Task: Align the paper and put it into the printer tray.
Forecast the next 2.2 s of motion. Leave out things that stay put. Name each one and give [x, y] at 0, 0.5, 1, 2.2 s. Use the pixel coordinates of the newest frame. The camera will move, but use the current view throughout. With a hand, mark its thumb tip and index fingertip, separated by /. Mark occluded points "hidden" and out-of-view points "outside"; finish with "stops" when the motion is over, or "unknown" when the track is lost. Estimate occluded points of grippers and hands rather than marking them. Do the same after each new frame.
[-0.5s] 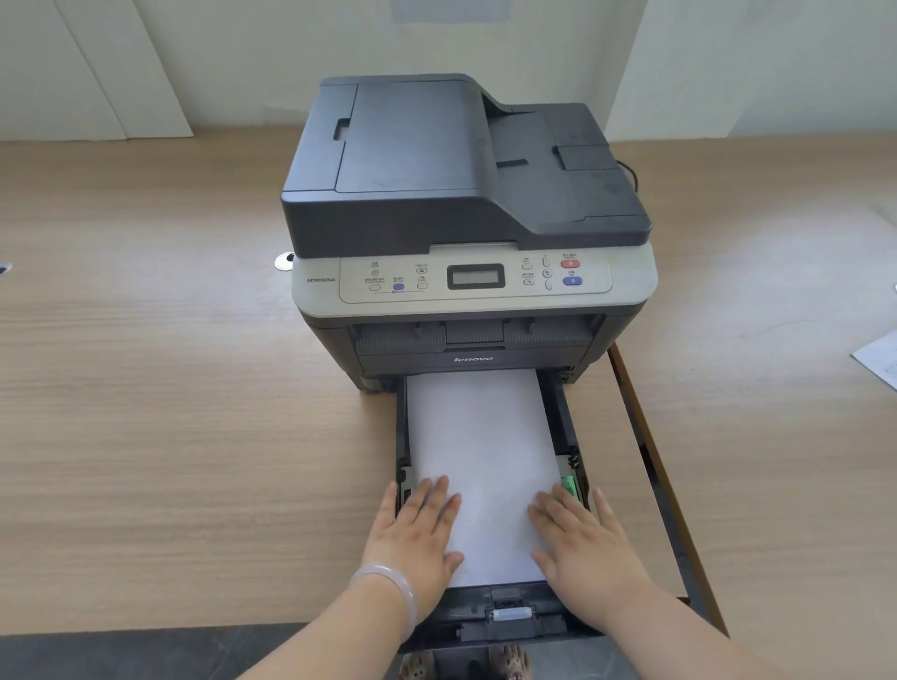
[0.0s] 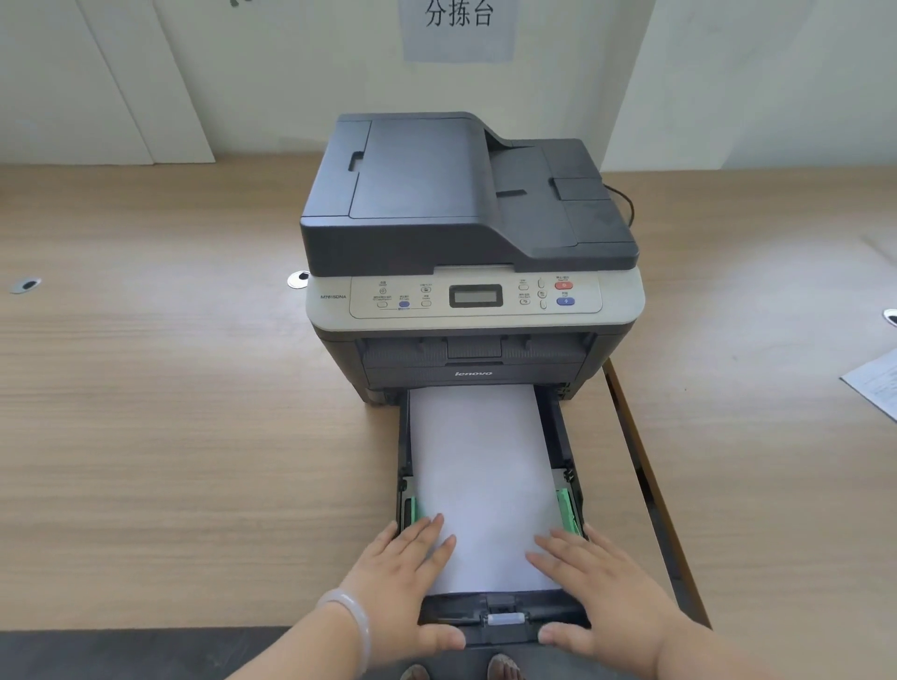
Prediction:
black printer paper tray loaded with white paper: [489, 513] [487, 486] [482, 435] [476, 395]
left hand: [466, 636]/[457, 527] [425, 589]/[443, 499] [426, 486]/[361, 400] [404, 394]/[344, 381]
right hand: [535, 629]/[518, 539] [550, 588]/[514, 515] [541, 487]/[575, 404] [547, 396]/[585, 361]

